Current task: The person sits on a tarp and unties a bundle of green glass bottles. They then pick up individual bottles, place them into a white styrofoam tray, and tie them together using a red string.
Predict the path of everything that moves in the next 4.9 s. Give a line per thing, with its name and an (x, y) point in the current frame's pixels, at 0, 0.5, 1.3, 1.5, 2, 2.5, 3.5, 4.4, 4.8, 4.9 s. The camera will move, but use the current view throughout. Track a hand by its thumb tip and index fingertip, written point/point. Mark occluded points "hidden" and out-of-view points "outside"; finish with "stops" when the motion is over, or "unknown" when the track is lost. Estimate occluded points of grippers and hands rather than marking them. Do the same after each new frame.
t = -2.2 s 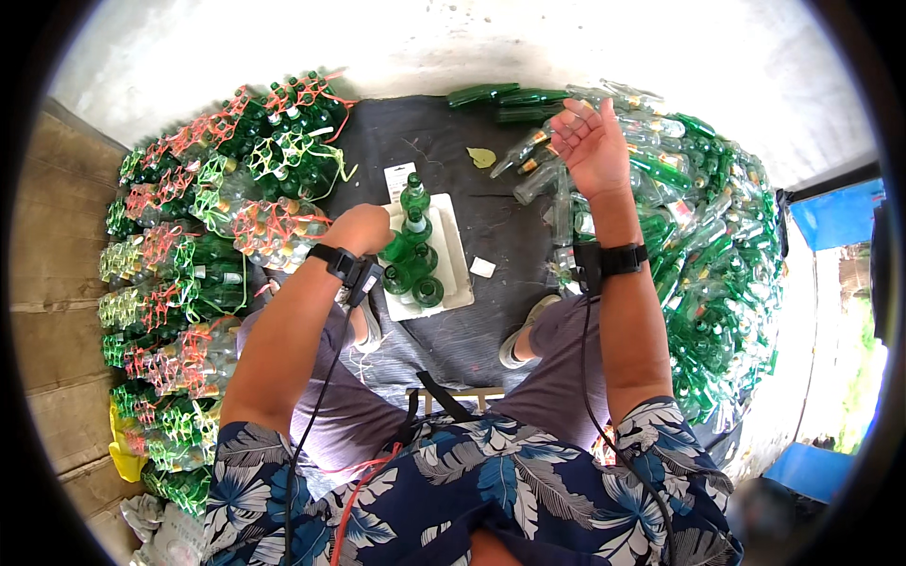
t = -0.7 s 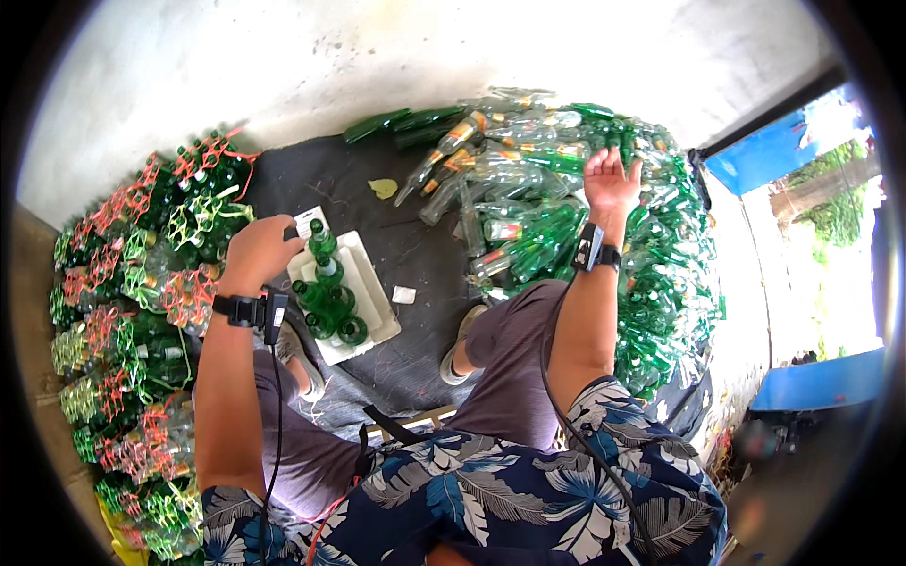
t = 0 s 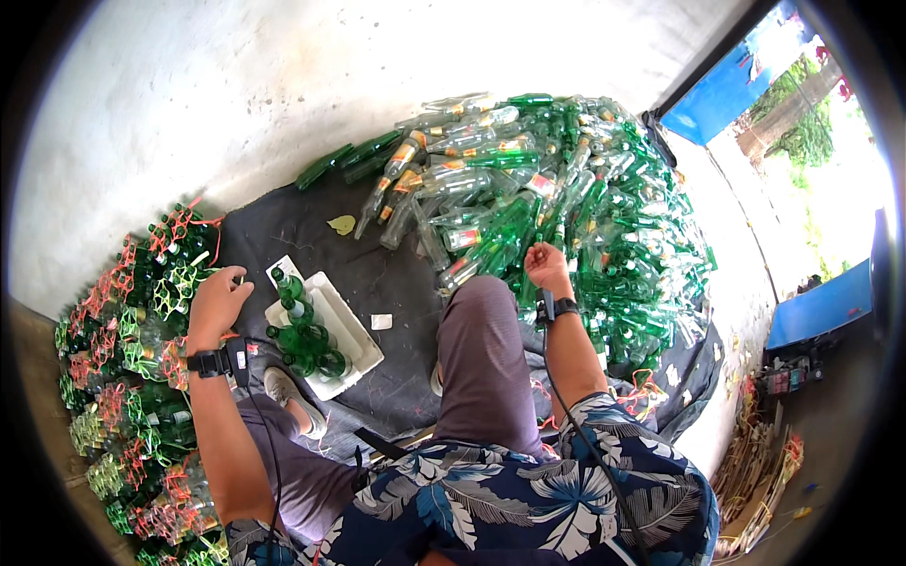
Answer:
green glass bottle: (505, 160) (505, 160) (505, 160) (507, 156) (520, 157) (471, 109) (267, 194) (186, 266) (227, 308) (234, 313)
left hand: (249, 289)/(241, 277) (237, 290)/(230, 278) (226, 280)/(220, 273) (228, 276)/(222, 271) (235, 267)/(228, 263) (235, 254)/(233, 252) (294, 236)/(279, 219) (192, 250)/(192, 262) (224, 273)/(221, 293) (232, 278)/(228, 299)
right hand: (542, 240)/(536, 242) (504, 191)/(499, 196) (500, 158)/(501, 169) (498, 156)/(498, 166) (507, 159)/(507, 167) (469, 114)/(472, 121) (310, 198)/(301, 200) (357, 189)/(355, 180) (357, 197)/(357, 190) (354, 197)/(354, 190)

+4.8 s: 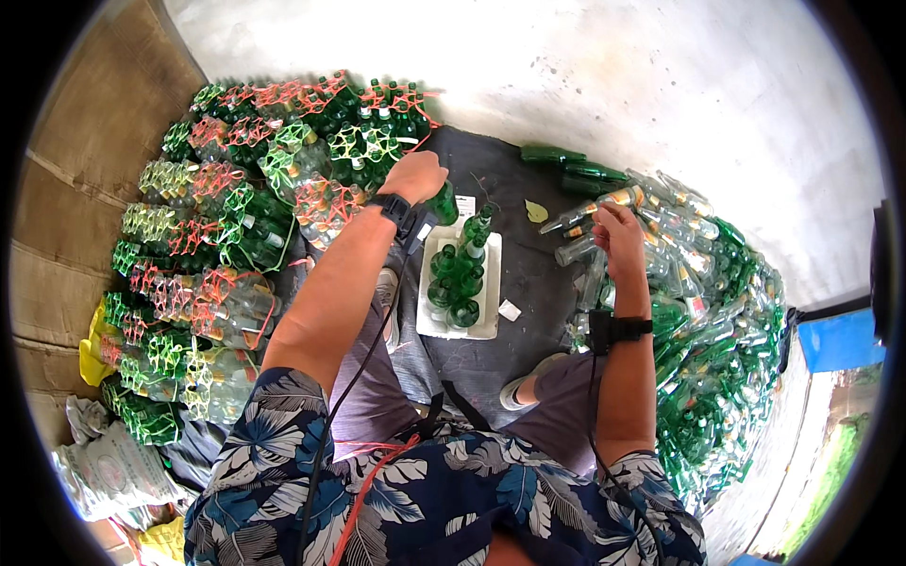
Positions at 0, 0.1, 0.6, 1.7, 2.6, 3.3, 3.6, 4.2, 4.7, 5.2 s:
green glass bottle: (443, 202) (442, 211) (448, 232) stops
left hand: (443, 171)/(425, 183) (444, 180)/(425, 193) (454, 204)/(430, 216) (449, 225)/(435, 230) (449, 226)/(440, 217) (488, 208)/(486, 197) (488, 211)/(486, 208) (459, 180)/(456, 179) (461, 172)/(459, 168) (462, 176)/(461, 173)
right hand: (600, 211)/(599, 204) (599, 209)/(598, 202) (596, 209)/(595, 202) (593, 209)/(590, 204) (578, 206)/(575, 203) (600, 232)/(597, 232) (622, 270)/(620, 268) (608, 322)/(607, 323) (602, 328)/(599, 327) (607, 316)/(604, 321)

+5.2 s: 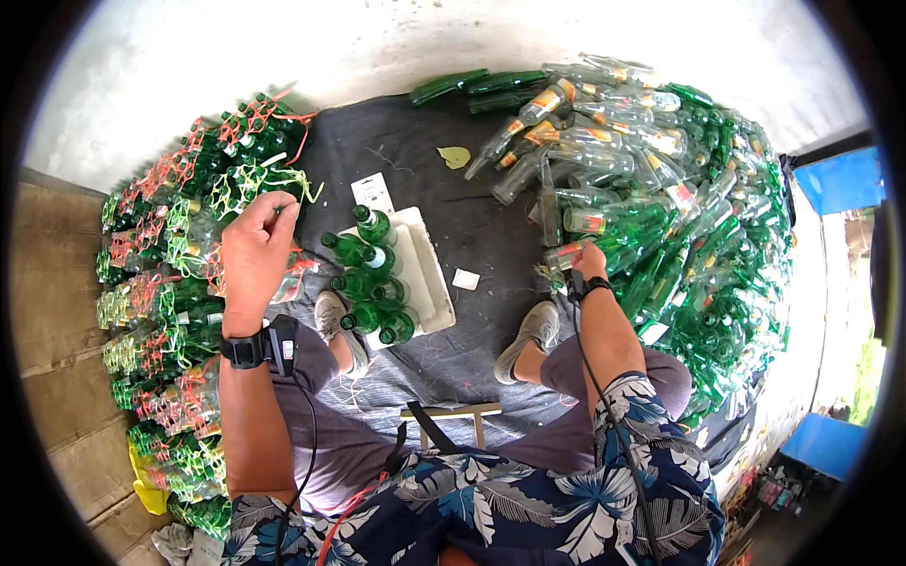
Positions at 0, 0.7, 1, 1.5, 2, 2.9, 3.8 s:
green glass bottle: (626, 241) (642, 229) (666, 214) (596, 141) (443, 284) (419, 303) (424, 297)
right hand: (589, 240)/(586, 246) (612, 227)/(604, 237) (632, 212)/(623, 224) (637, 173)/(638, 199) (459, 270)/(472, 260) (425, 292)/(430, 288) (436, 296)/(449, 280)

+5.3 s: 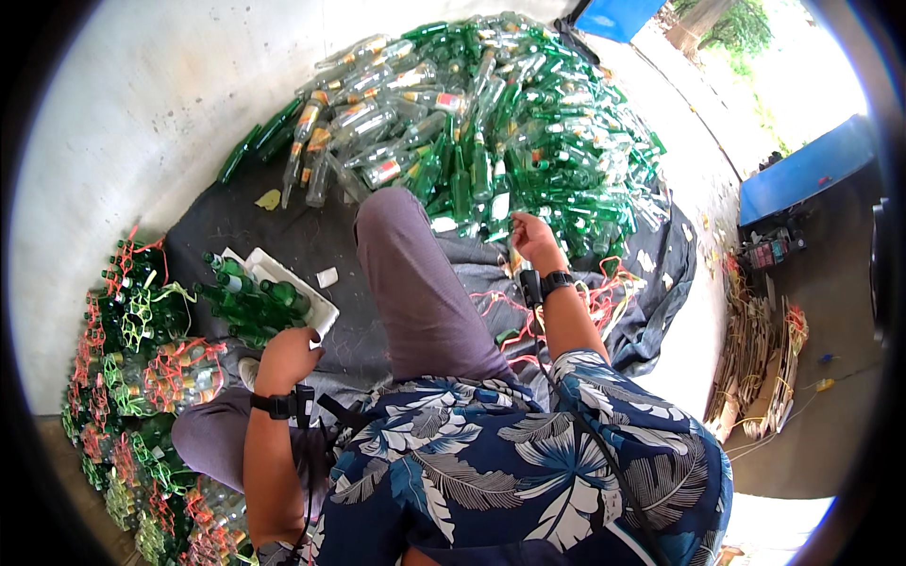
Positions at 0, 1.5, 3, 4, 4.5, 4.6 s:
green glass bottle: (425, 173) (425, 174) (292, 58) (214, 186) (234, 222) (240, 224)
left hand: (321, 354)/(315, 344) (338, 361)/(334, 357) (227, 206)/(224, 183) (243, 210)/(218, 189) (195, 224)/(185, 214) (180, 225)/(173, 219)
right hand: (515, 211)/(518, 216) (429, 190)/(434, 197) (316, 68)/(312, 71) (249, 169)/(235, 154) (234, 187)/(245, 176) (235, 193)/(250, 181)

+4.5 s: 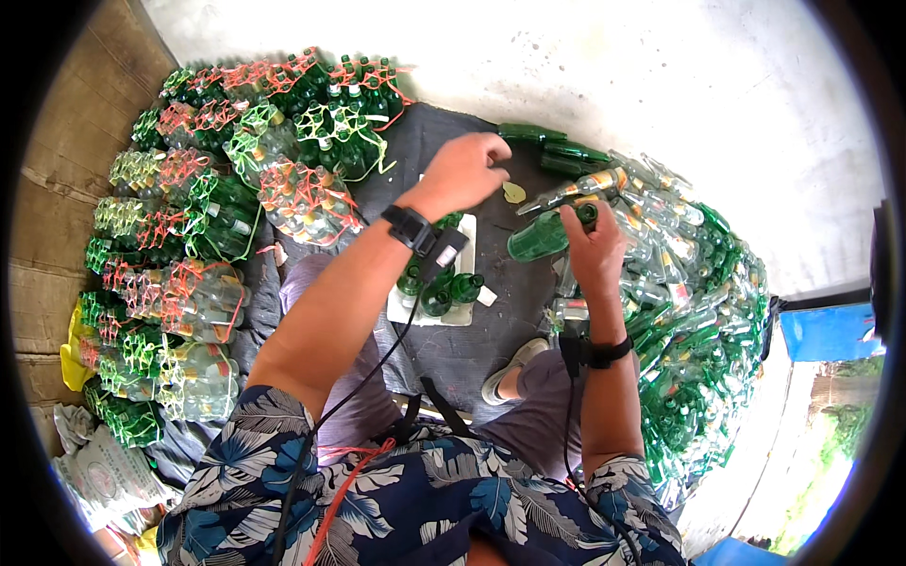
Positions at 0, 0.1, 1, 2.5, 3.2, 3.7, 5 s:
green glass bottle: (544, 236) (540, 238) (478, 254) (469, 258) stops
left hand: (505, 179)/(505, 158) (495, 161)/(492, 146) unknown
right hand: (568, 211)/(580, 214) (559, 211)/(573, 216) (485, 243)/(500, 237) (475, 255)/(489, 248) (558, 230)/(564, 223) (708, 261)/(707, 255) (614, 394)/(620, 403)

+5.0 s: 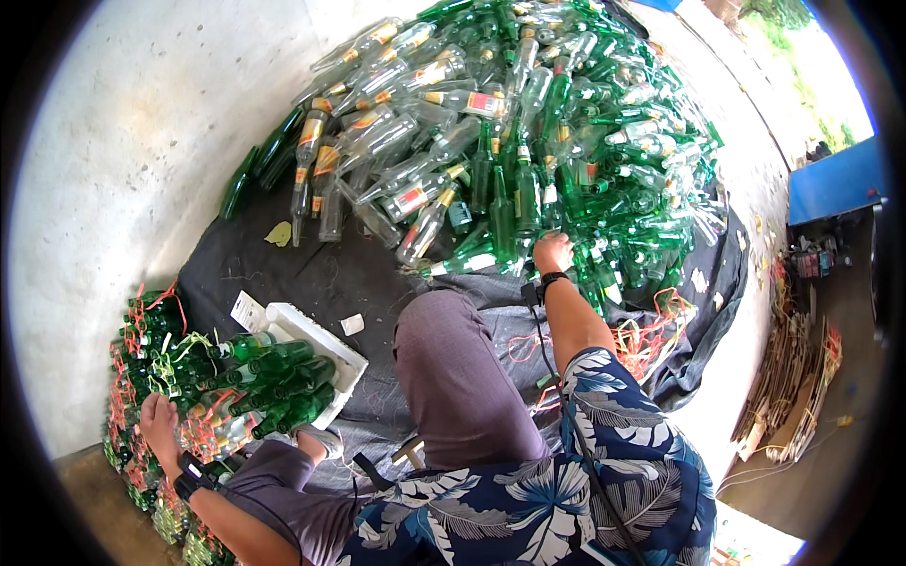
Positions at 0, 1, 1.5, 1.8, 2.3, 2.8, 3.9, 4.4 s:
green bottle with white labels: (545, 243) (578, 242) (484, 75) (185, 229) (179, 308) (196, 319) (236, 315) (257, 330)
left hand: (159, 398)/(158, 392) (170, 386)/(169, 379) (194, 372)/(187, 357) (206, 392)/(191, 347) (219, 360)/(178, 340) (228, 351)/(192, 335) (155, 363)/(151, 353) (159, 362)/(155, 352)
right hand: (544, 241)/(560, 239) (558, 254)/(561, 255) (497, 86)/(473, 70) (195, 257)/(189, 210) (212, 349)/(195, 317) (175, 287)/(167, 269) (214, 295)/(218, 281) (240, 324)/(244, 308)

